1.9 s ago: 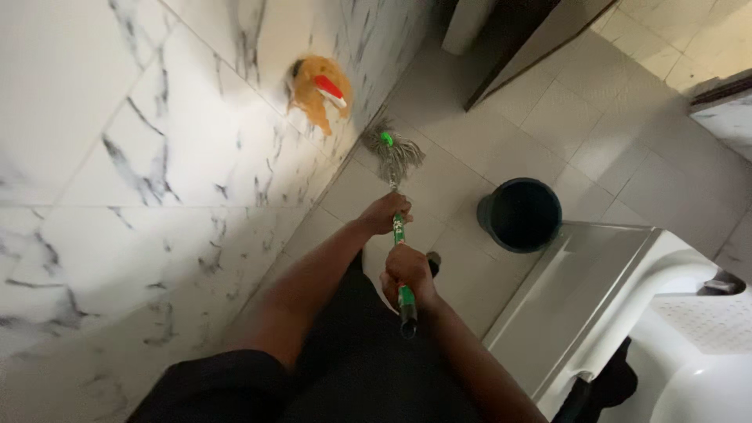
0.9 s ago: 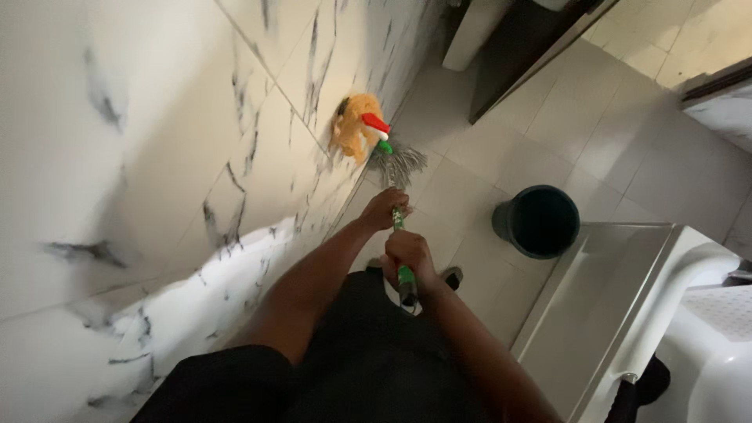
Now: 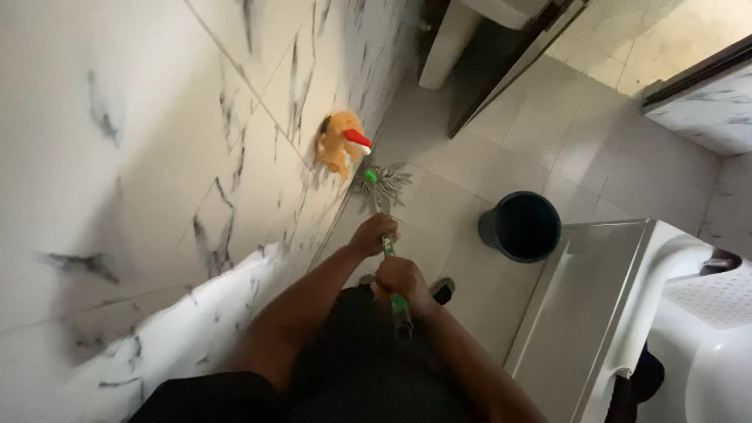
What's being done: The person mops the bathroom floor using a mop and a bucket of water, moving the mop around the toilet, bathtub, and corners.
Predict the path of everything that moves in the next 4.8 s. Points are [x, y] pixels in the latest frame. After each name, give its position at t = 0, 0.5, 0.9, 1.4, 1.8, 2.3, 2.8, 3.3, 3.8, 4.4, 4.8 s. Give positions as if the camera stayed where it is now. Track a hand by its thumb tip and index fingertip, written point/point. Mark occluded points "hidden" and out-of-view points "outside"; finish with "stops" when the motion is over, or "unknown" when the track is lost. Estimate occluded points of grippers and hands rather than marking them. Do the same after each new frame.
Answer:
green-handled string mop: [388, 244] [406, 248] [425, 259] [447, 257] [493, 249] [521, 242] [527, 233] [521, 228] [578, 174] [582, 139] [571, 147]
left hand: [399, 235]/[389, 234] [420, 237]/[408, 236] [436, 252]/[425, 248] [457, 258]/[445, 250] [495, 250]/[484, 242] [527, 244]/[511, 239] [535, 234]/[521, 230] [547, 227]/[529, 220] [575, 187]/[555, 179] [568, 155]/[572, 157] [572, 158]/[568, 163]
right hand: [375, 281]/[388, 286] [387, 287]/[400, 291] [416, 301]/[419, 307] [425, 293]/[437, 302] [478, 287]/[494, 297] [504, 284]/[526, 291] [509, 261]/[519, 272] [500, 263]/[507, 267] [579, 178]/[591, 186] [590, 125]/[597, 140] [560, 145]/[567, 155]

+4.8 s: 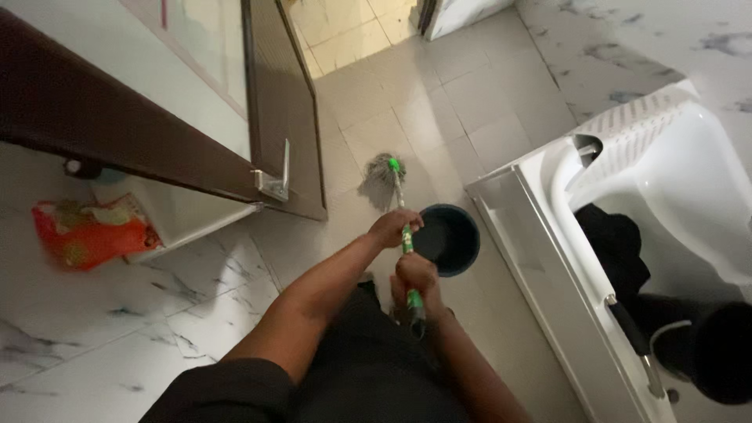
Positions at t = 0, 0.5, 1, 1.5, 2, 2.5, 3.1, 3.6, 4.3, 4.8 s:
green-handled string mop: [407, 240] [409, 237] [428, 230] [457, 218] [468, 195] [454, 197] [452, 193] [439, 163] [454, 145] [454, 99]
left hand: [416, 226]/[418, 226] [412, 231]/[415, 230] [431, 226]/[428, 224] [455, 219]/[450, 218] [467, 192]/[460, 196] [457, 190]/[448, 193] [447, 187]/[443, 188] [441, 146]/[434, 156] [449, 148]/[444, 143] [454, 108]/[446, 110]
right hand: [396, 279]/[409, 284] [385, 279]/[395, 285] [402, 262]/[416, 268] [447, 274]/[464, 267] [458, 225]/[477, 226] [438, 219]/[455, 226] [442, 230]/[462, 229] [425, 195]/[437, 197] [450, 155]/[459, 160] [450, 94]/[464, 105]

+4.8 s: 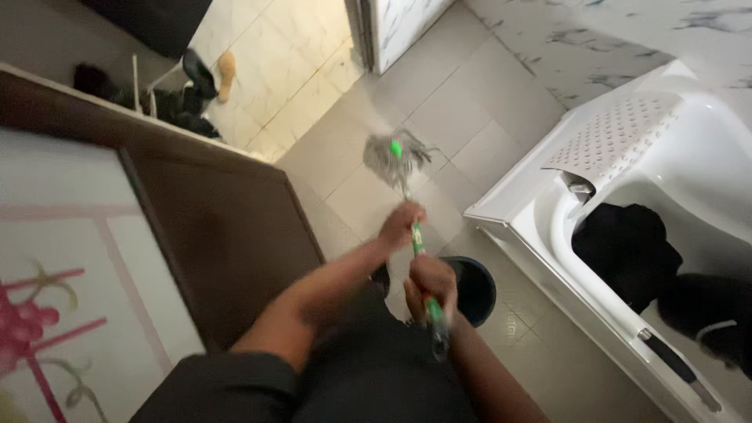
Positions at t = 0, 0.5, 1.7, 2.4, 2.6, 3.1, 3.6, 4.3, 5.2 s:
green-handled string mop: [417, 239] [436, 239] [444, 194] [475, 169] [472, 154] [473, 128] [473, 75] [476, 44] [495, 60]
left hand: [422, 219]/[414, 221] [439, 234]/[436, 231] [453, 190]/[451, 188] [472, 169]/[471, 167] [476, 161]/[469, 156] [477, 143]/[463, 137] [477, 99]/[464, 93] [482, 73]/[471, 67] [497, 88]/[488, 80]
right hand: [408, 277]/[426, 289] [424, 268]/[432, 276] [426, 232]/[446, 242] [472, 205]/[494, 214] [466, 187]/[482, 194] [461, 153]/[482, 155] [457, 81]/[474, 82] [452, 36]/[465, 42] [466, 65]/[482, 65]

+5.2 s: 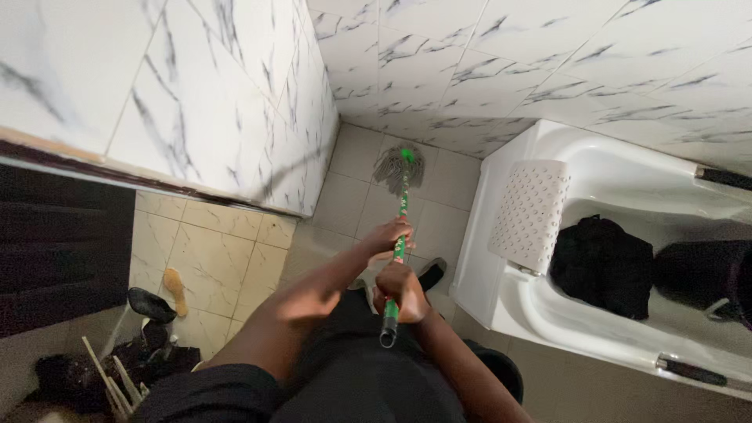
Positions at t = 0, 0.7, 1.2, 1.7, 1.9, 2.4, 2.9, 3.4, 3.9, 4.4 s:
green-handled string mop: [399, 247] [492, 232] [511, 232] [514, 202] [495, 188] [441, 156] [393, 138] [387, 190] [372, 260] [331, 331]
left hand: [415, 246]/[403, 240] [493, 237]/[487, 229] [512, 237]/[494, 235] [516, 209]/[500, 206] [500, 196]/[484, 195] [448, 163]/[436, 165] [403, 146]/[390, 154] [400, 190]/[388, 195] [389, 255]/[379, 254] [367, 318]/[351, 311]
right hand: [377, 294]/[390, 295] [490, 260]/[507, 264] [511, 267]/[522, 269] [527, 216]/[535, 220] [507, 201]/[515, 206] [451, 166]/[464, 173] [401, 143]/[412, 146] [398, 204]/[411, 208] [369, 293]/[376, 296] outside/[330, 422]

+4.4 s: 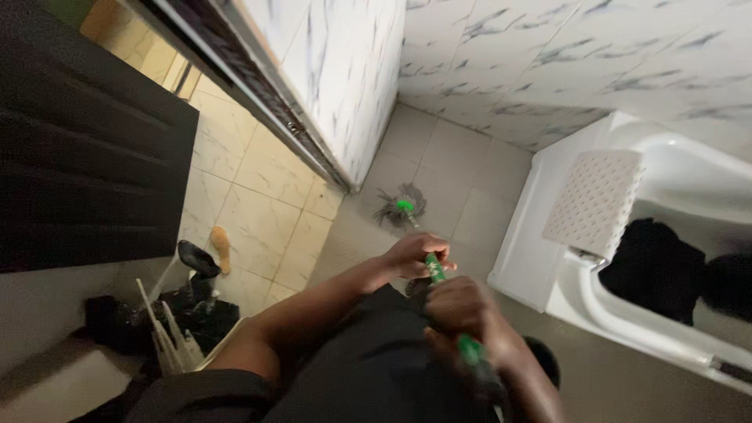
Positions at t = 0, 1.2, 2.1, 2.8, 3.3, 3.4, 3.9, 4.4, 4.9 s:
green-handled string mop: [435, 268] [414, 279] [433, 294] [404, 272] [387, 264] [388, 255] [397, 281] [394, 275] [362, 283]
left hand: [453, 269]/[435, 262] [428, 275]/[418, 270] [433, 288]/[424, 283] [405, 266]/[405, 264] [397, 250]/[384, 251] [400, 245]/[388, 246] [408, 263]/[397, 269] [401, 262]/[393, 266] [368, 272]/[366, 276]
right hand: [430, 334]/[463, 333] [391, 301]/[399, 310] [440, 330]/[446, 337] [415, 298]/[430, 310] [395, 293]/[411, 303] [400, 281]/[420, 295] [403, 308]/[418, 315] [403, 296]/[429, 295] [372, 297]/[387, 284]

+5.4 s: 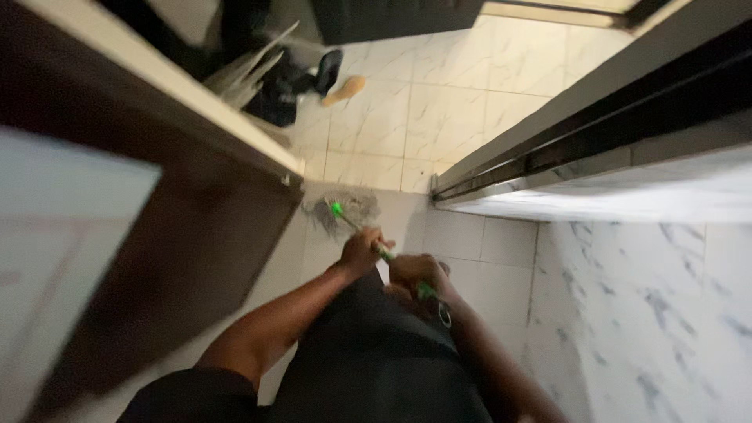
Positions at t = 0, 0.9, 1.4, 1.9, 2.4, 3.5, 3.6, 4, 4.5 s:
green-handled string mop: [383, 251] [422, 276] [377, 281] [387, 318] [380, 283] [392, 254] [398, 251] [380, 298] [353, 357]
left hand: [394, 244]/[377, 246] [416, 258]/[406, 263] [378, 254]/[368, 261] [397, 278]/[386, 284] [386, 251]/[375, 260] [381, 232]/[373, 231] [391, 229]/[379, 226] [380, 270]/[376, 278] [354, 319]/[352, 326]
right hand: [387, 287]/[407, 287] [443, 305]/[450, 305] [397, 326]/[414, 321] outside/[426, 416] [388, 342]/[400, 338] [427, 275]/[422, 278] [435, 285]/[431, 281] [397, 334]/[408, 323] [376, 408]/[373, 407]

